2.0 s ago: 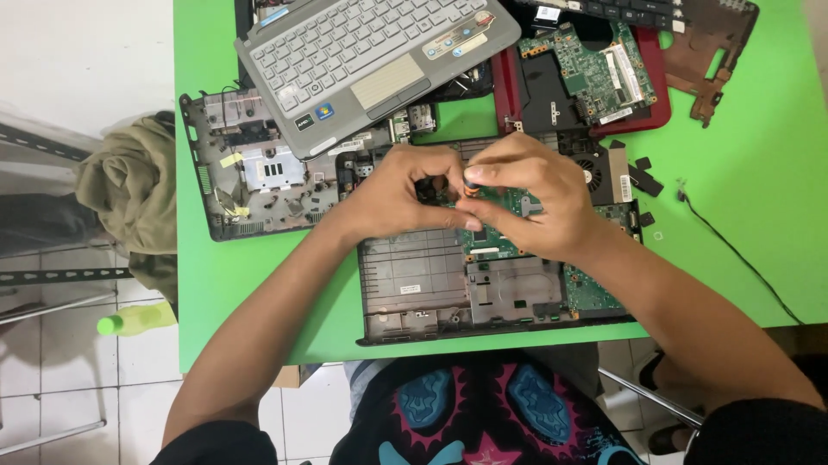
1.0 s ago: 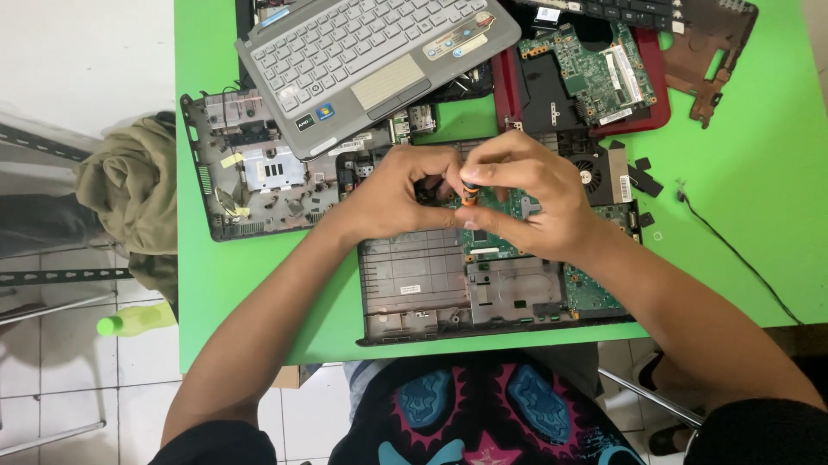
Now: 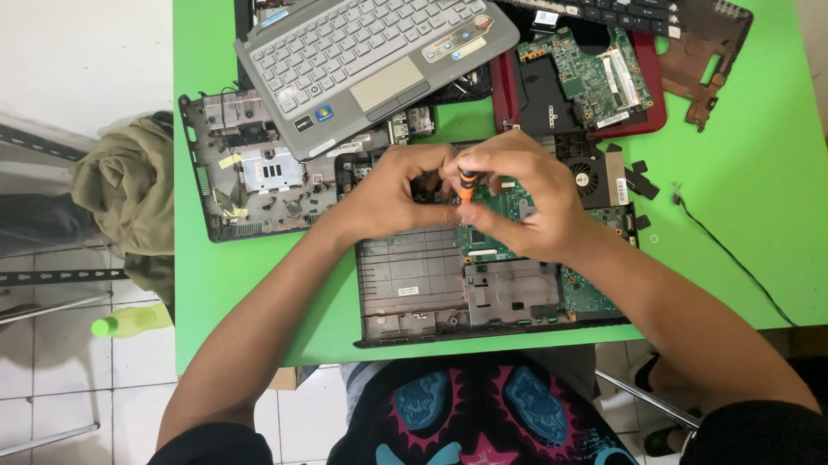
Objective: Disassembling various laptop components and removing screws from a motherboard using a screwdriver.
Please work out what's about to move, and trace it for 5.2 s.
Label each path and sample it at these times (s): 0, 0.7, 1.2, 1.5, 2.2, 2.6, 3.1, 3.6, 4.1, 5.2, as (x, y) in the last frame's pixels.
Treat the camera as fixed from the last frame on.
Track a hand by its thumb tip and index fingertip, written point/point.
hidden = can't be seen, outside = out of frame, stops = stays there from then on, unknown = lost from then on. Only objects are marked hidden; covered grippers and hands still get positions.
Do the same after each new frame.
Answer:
orange and black screwdriver: (467, 187) (468, 183) (488, 167) (533, 139) (533, 131) (523, 137) (523, 136) (518, 142) (511, 139) (508, 145)
left hand: (468, 217)/(461, 193) (465, 217)/(459, 195) (467, 216)/(471, 184) (471, 201)/(479, 175) (471, 196)/(466, 189) (473, 198)/(461, 187) (471, 195)/(463, 185) (474, 204)/(460, 187) (437, 145)/(440, 155) (389, 206)/(377, 194)
right hand: (455, 207)/(459, 159) (466, 186)/(461, 149) (484, 169)/(493, 124) (548, 133)/(582, 96) (542, 122)/(576, 83) (526, 128)/(557, 87) (527, 126)/(557, 87) (519, 134)/(551, 92) (511, 133)/(540, 96) (511, 144)/(533, 92)

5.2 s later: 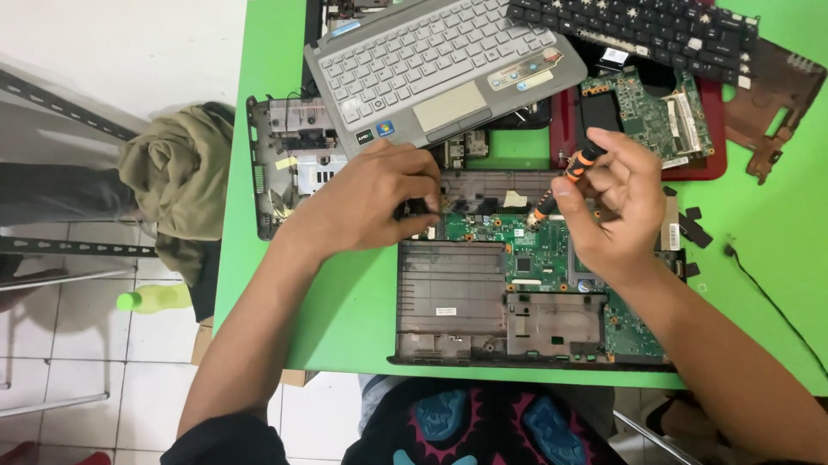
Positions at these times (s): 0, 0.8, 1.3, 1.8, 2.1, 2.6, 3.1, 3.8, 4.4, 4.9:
orange and black screwdriver: (565, 182) (621, 183) (625, 181) (676, 157) (651, 170) (642, 177) (569, 233) (546, 250) (541, 254) (537, 260)
left hand: (438, 229)/(428, 215) (488, 258)/(490, 220) (490, 241)/(484, 237) (482, 250)/(477, 209) (488, 249)/(480, 212) (490, 215)/(484, 209) (491, 233)/(483, 211) (489, 228)/(480, 213) stops
right hand: (568, 181)/(599, 134) (621, 183)/(653, 129) (628, 179)/(669, 130) (681, 142)/(738, 107) (653, 162)/(699, 121) (641, 168)/(680, 130) (565, 230)/(588, 187) (546, 251)/(574, 218) (541, 255)/(566, 225) (539, 260)/(560, 238)

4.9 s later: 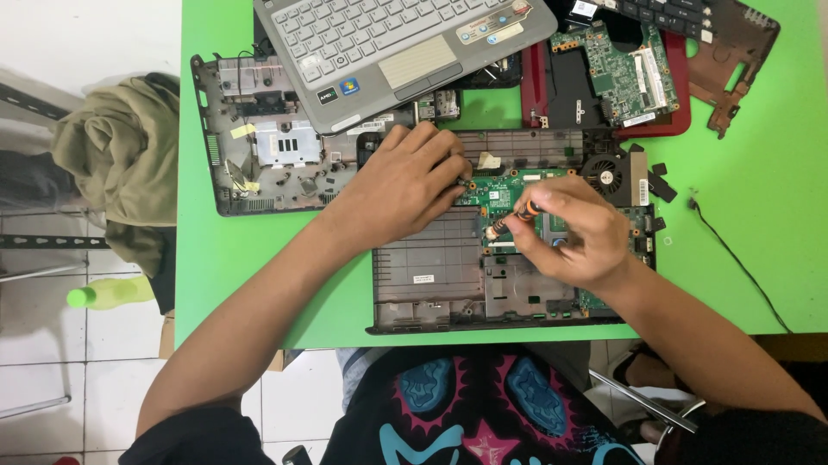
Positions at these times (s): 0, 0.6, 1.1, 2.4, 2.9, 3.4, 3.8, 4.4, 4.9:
orange and black screwdriver: (515, 217) (513, 220) (514, 207) (525, 202) (522, 205) (520, 209) (515, 211) stops
left hand: (463, 188)/(456, 177) (465, 185)/(460, 179) (482, 234)/(500, 217) (504, 226)/(521, 208) (500, 229)/(518, 210) (498, 231)/(514, 217) (497, 236)/(505, 216) stops
right hand: (517, 218)/(538, 192) (505, 220)/(524, 200) (517, 214)/(542, 178) (532, 201)/(555, 174) (528, 207)/(547, 180) (519, 214)/(540, 195) (519, 217)/(541, 198) (510, 223)/(527, 207) (502, 221)/(525, 207)

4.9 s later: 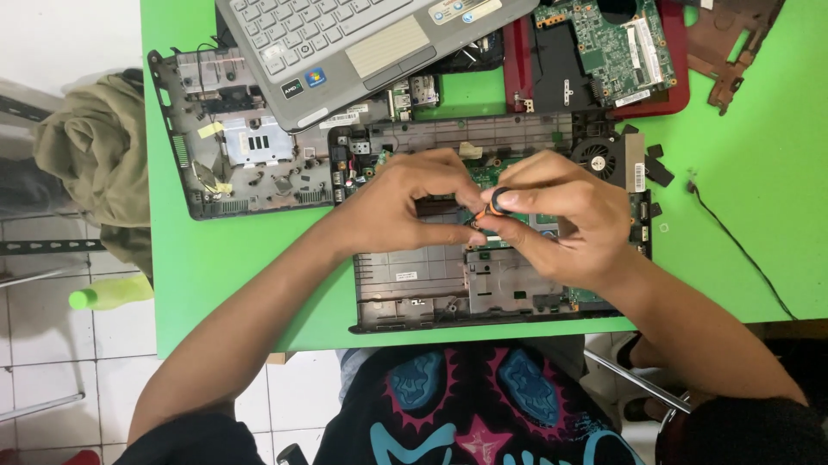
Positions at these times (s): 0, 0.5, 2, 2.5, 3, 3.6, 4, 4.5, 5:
orange and black screwdriver: (489, 211) (493, 205) (495, 197) (501, 191) (497, 197) (497, 195) (490, 211) (472, 216) (475, 205)
left hand: (481, 238)/(484, 218) (481, 236)/(487, 213) (478, 226)/(488, 209) (474, 221)/(495, 205) (473, 222)/(493, 210) (474, 221)/(494, 210) (470, 230)/(484, 218) (465, 246)/(487, 226) (466, 240)/(477, 223)
right hand: (483, 219)/(504, 205) (487, 216)/(501, 197) (502, 203)/(514, 173) (515, 194)/(528, 161) (511, 197)/(518, 165) (507, 199)/(516, 172) (490, 224)/(502, 201) (481, 240)/(495, 229) (471, 230)/(495, 213)

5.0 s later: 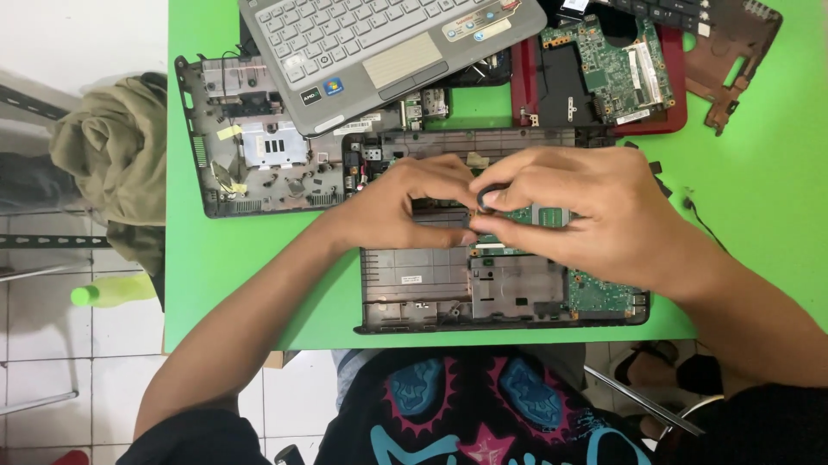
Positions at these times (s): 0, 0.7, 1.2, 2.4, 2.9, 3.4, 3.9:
orange and black screwdriver: (484, 207) (482, 201) (486, 199) (483, 198) (525, 159) (564, 139) (549, 130)
left hand: (472, 242)/(484, 226) (481, 236)/(482, 209) (477, 236)/(482, 210) (480, 236)/(481, 205) (477, 244)/(492, 198) (482, 202)/(485, 195) (475, 182)/(488, 157)
right hand: (480, 230)/(503, 215) (485, 225)/(487, 190) (486, 225)/(501, 196) (481, 197)/(490, 174) (532, 137)/(573, 108) (609, 107)/(634, 104) (588, 99)/(611, 102)

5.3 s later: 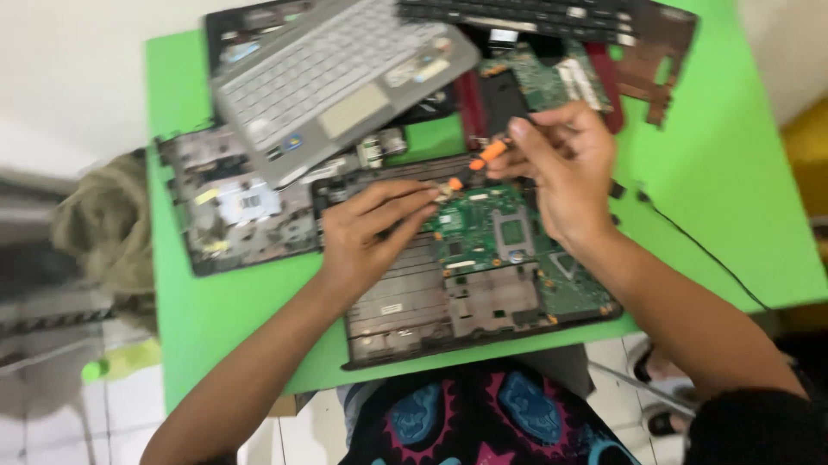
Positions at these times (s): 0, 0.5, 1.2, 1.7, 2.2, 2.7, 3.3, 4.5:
orange and black screwdriver: (490, 154) (491, 152) (495, 153) (612, 205) (580, 249) (587, 249) (583, 254) (570, 262)
left hand: (432, 209)/(437, 196) (439, 212)/(445, 204) (451, 231)/(454, 209) (475, 246)/(482, 245) (508, 257)/(516, 242) (510, 255)/(518, 239) (508, 253)/(517, 239) (541, 279)/(583, 240)
right hand: (513, 128)/(526, 124) (515, 125)/(527, 126) (500, 140)/(528, 110) (620, 200)/(668, 172) (569, 248)/(611, 221) (580, 245)/(628, 223) (577, 256)/(620, 235) (565, 260)/(591, 244)

